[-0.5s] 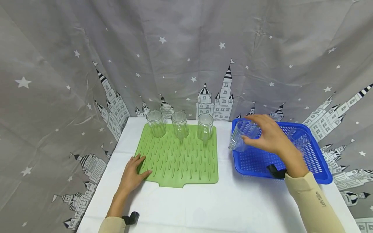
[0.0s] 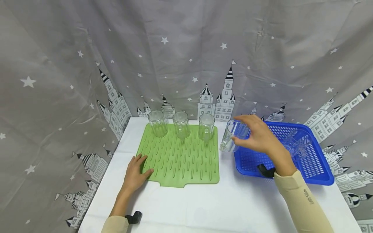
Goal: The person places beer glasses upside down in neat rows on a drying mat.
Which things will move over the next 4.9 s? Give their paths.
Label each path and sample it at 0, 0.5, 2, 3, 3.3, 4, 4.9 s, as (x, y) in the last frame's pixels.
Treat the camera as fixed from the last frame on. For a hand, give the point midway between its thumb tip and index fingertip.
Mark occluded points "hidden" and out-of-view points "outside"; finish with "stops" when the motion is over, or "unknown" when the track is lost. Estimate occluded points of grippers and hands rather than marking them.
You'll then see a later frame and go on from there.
clear glass beer mug: (233, 136) (224, 136) (194, 151) (184, 159) (184, 159) (188, 158) (174, 151)
left hand: (142, 162) (147, 160) (174, 160) (179, 162) (178, 162) (174, 162) (157, 149)
right hand: (226, 128) (216, 129) (184, 145) (174, 153) (175, 152) (186, 151) (199, 143)

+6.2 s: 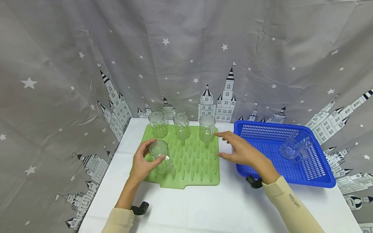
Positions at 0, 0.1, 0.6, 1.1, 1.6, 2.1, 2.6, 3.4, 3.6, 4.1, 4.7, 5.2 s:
clear glass beer mug: (161, 156) (161, 155) (160, 151) (159, 148) stops
left hand: (153, 148) (153, 147) (152, 144) (152, 141) (154, 140) (152, 142) (147, 149) (142, 163) stops
right hand: (210, 144) (212, 144) (228, 142) (244, 140) (255, 138) (266, 136) (275, 134) (289, 134) (290, 135) (289, 135) (287, 136) (283, 136)

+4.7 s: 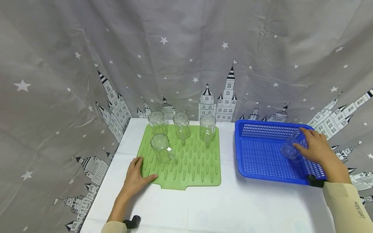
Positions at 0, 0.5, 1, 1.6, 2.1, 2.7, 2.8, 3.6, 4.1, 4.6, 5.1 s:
clear glass beer mug: (294, 145) (290, 145) (285, 145) (278, 144) (270, 141) (262, 140) (260, 140) (245, 141) (229, 143) (213, 151) (202, 158)
left hand: (142, 165) (142, 165) (142, 166) (144, 166) (153, 173) (166, 175) (168, 174) (184, 172) (189, 169) (193, 164) (193, 163)
right hand: (290, 136) (285, 136) (278, 136) (271, 135) (263, 134) (253, 132) (252, 132) (236, 133) (219, 136) (204, 144) (191, 151)

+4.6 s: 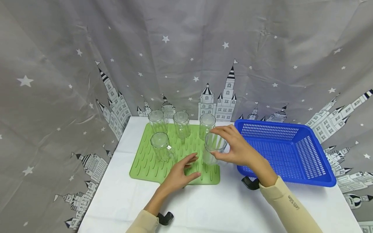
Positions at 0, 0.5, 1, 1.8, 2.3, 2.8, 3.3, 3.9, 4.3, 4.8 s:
clear glass beer mug: (214, 149) (202, 156) (198, 160) (202, 159) (205, 157) (206, 155) (201, 160) (194, 159) (196, 155) (196, 150)
left hand: (192, 162) (193, 162) (193, 165) (194, 167) (192, 162) (190, 159) (191, 155) (191, 151) (192, 146) (193, 142)
right hand: (204, 142) (191, 150) (187, 154) (192, 152) (204, 148) (210, 146) (214, 144) (216, 143) (216, 144) (219, 143)

